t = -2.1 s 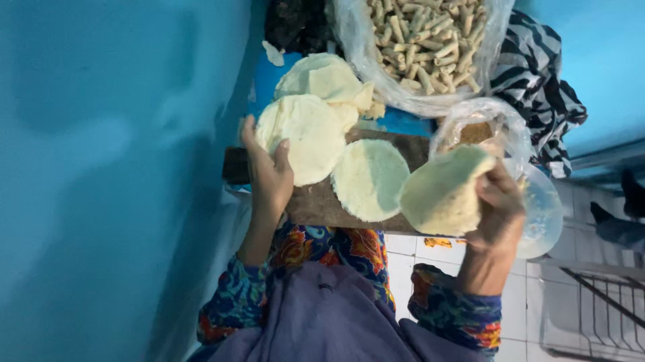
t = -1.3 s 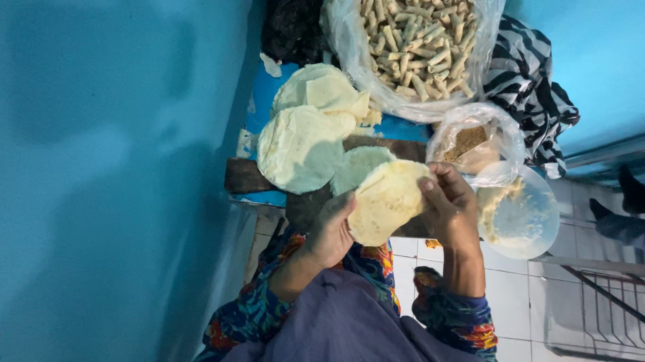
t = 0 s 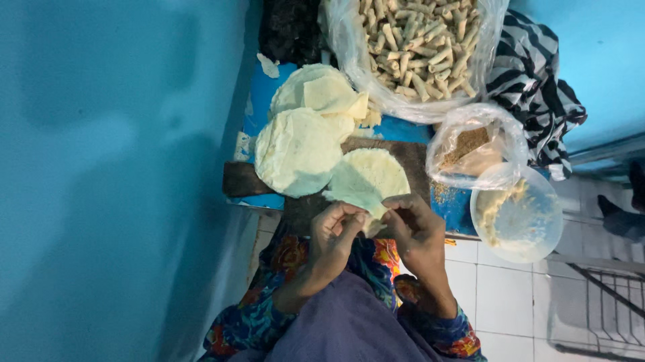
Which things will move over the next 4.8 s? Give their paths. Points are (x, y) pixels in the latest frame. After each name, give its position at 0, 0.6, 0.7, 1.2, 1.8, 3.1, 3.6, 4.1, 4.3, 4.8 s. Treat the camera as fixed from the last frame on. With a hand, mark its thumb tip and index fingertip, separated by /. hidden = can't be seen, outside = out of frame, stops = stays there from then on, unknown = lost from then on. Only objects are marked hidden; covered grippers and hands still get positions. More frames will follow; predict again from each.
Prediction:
thin round pastry wrapper: hidden hidden hidden hidden hidden hidden hidden (493, 178) (451, 179) (453, 113)
thin round pastry wrapper: (360, 202) (366, 189) (367, 188) (392, 196) (413, 207) (429, 202) (425, 204) (373, 195) (379, 202) (361, 110)
left hand: (363, 214)/(369, 212) (371, 199)/(375, 192) (373, 199)/(379, 191) (400, 219)/(394, 200) (409, 200)/(414, 198) (407, 187)/(415, 178) (407, 191)/(407, 181) (394, 176)/(383, 144) (432, 179)/(430, 166) (415, 131)/(421, 120)
right hand: (389, 214)/(386, 206) (388, 209)/(392, 192) (379, 215)/(388, 193) (407, 214)/(409, 206) (427, 201)/(430, 186) (447, 182)/(448, 175) (442, 192)/(443, 185) (487, 179)/(485, 169) (462, 173)/(455, 167) (492, 132)/(494, 122)

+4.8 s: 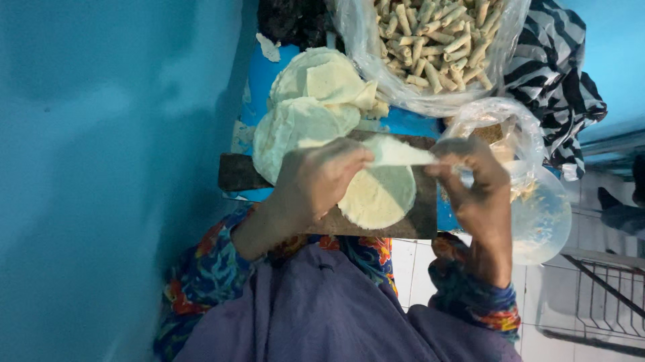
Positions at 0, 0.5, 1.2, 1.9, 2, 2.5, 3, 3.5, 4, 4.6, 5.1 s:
thin round pastry wrapper: (396, 154) (376, 184) (379, 181) (380, 163) stops
thin round pastry wrapper: (308, 147) (291, 184) (290, 191) (286, 193) (288, 193) (290, 190) (288, 192) (288, 192) (286, 190) (349, 218) (378, 198)
left hand: (359, 170)/(364, 160) (340, 205)/(343, 202) (339, 206)/(343, 201) (341, 205)/(346, 197) (339, 206)/(345, 197) (344, 203)/(342, 200) (342, 205)/(343, 199) (343, 205)/(344, 197) (336, 205)/(341, 201) (351, 175)/(362, 164) (357, 182)/(370, 162)
right hand: (436, 171)/(437, 162) (419, 211)/(408, 206) (439, 204)/(424, 173) (429, 199)/(422, 168) (431, 198)/(426, 166) (424, 190)/(417, 166) (413, 170)/(411, 164) (391, 212)/(388, 203) (393, 228)/(380, 212) (383, 204)/(386, 190) (415, 187)/(422, 166)

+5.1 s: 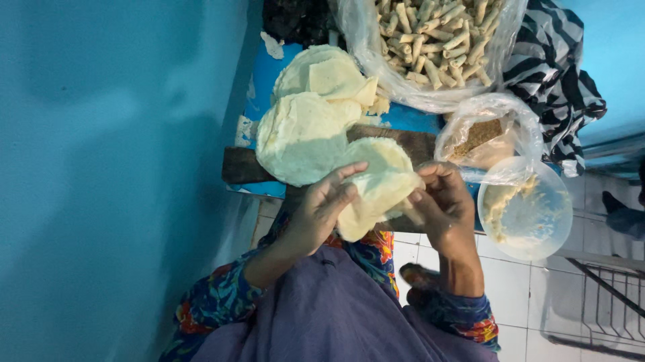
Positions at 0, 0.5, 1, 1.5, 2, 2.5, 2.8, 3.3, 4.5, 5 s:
thin round pastry wrapper: hidden hidden hidden hidden hidden hidden hidden hidden (433, 196) (400, 217)
thin round pastry wrapper: (375, 202) (387, 206) (388, 193) (381, 204) (382, 204) (381, 205) (362, 214) (375, 217) (297, 214) (316, 232)
left hand: (354, 186)/(368, 167) (371, 205)/(384, 199) (377, 197)/(380, 193) (375, 202)/(381, 187) (364, 195)/(363, 190) (360, 203)/(358, 197) (362, 207)/(359, 196) (362, 209)/(365, 201) (267, 180)/(271, 162) (371, 220)/(373, 208)
right hand: (412, 192)/(419, 172) (424, 191)/(427, 175) (413, 205)/(430, 183) (401, 208)/(402, 198) (417, 201)/(416, 195) (405, 191)/(412, 188) (383, 211)/(388, 200) (382, 207)/(392, 189) (452, 189)/(453, 183) (415, 211)/(415, 206)

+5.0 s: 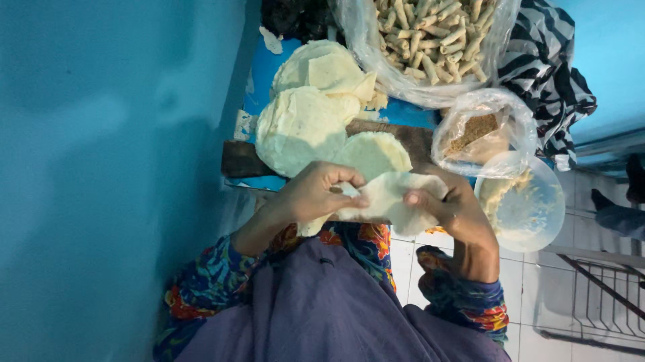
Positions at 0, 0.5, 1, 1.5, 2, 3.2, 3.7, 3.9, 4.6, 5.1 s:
thick stack of round pastry wrappers: (300, 132) (300, 132) (300, 132) (300, 132) (300, 132) (300, 132) (300, 133) (297, 132) (365, 124) (369, 129)
thin round pastry wrapper: (394, 199) (380, 144) (369, 175) (371, 174) (374, 167) hidden hidden hidden hidden hidden
thin round pastry wrapper: (317, 216) (303, 197) (291, 182) (291, 185) (378, 202) (376, 167) (374, 187) stops
left hand: (367, 203)/(369, 193) (345, 166)/(354, 164) (334, 197)/(334, 196) (334, 198)/(338, 192) (372, 196)/(383, 177) (355, 148)/(355, 134) (295, 123)/(271, 92) (297, 115)/(283, 100) (349, 150)/(347, 125) (354, 165)/(353, 138)
right hand: (408, 195)/(407, 191) (416, 181)/(403, 165) (402, 208)/(395, 195) (408, 209)/(394, 197) (366, 229)/(373, 204) (398, 154)/(404, 144) (377, 194)/(372, 165) (377, 196)/(374, 167) (367, 158)/(372, 138) (370, 155)/(379, 144)

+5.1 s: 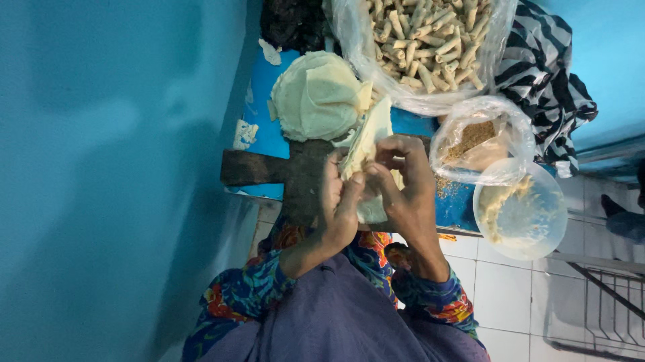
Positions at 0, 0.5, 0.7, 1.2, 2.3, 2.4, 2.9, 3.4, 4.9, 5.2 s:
thick stack of round pastry wrappers: (368, 143) (366, 156) (361, 158) (357, 158) (358, 174) (354, 170) (345, 165) (286, 123) stops
thin round pastry wrapper: hidden hidden hidden hidden (395, 169) (403, 162) (413, 150) (423, 166) (407, 170) (394, 175)
left hand: (356, 176)/(355, 149) (346, 166)/(342, 158) (349, 169)/(341, 151) (345, 175)/(349, 159) (343, 179)/(350, 165) (337, 180)/(345, 167) (315, 180)/(319, 163) (270, 120)/(240, 90) (379, 178)/(384, 173) (372, 176)/(376, 177)
right hand: (371, 167)/(380, 156) (377, 169)/(380, 160) (384, 170)/(383, 164) (387, 165)/(390, 147) (404, 151)/(408, 150) (418, 146)/(423, 141) (422, 142)/(425, 143) (442, 148)/(442, 142) (432, 155)/(440, 140) (404, 170)/(408, 152)

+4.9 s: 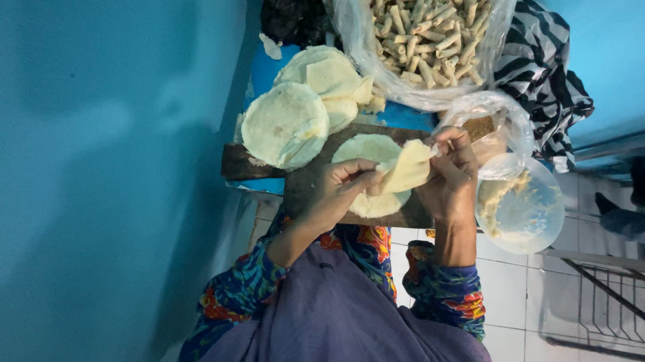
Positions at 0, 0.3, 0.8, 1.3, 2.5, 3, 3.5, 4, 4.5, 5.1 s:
thin round pastry wrapper: (406, 168) (394, 174) (396, 174) (389, 175) (392, 191) (387, 191) (382, 191) (394, 185) (401, 155) (373, 173)
left hand: (378, 176)/(383, 171) (371, 175)/(376, 175) (389, 182)/(395, 185) (367, 171)/(372, 162) (386, 179)/(392, 173) (379, 176)/(384, 168) (374, 173)/(381, 172) (371, 177)/(373, 168) (377, 136)/(380, 123) (361, 143)/(358, 137)
right hand: (432, 154)/(441, 139) (403, 169)/(407, 150) (416, 165)/(421, 162) (408, 171)/(408, 156) (404, 177)/(403, 164) (403, 179)/(402, 163) (400, 178)/(395, 166) (419, 158)/(419, 154) (433, 137)/(432, 130) (401, 154)/(405, 151)

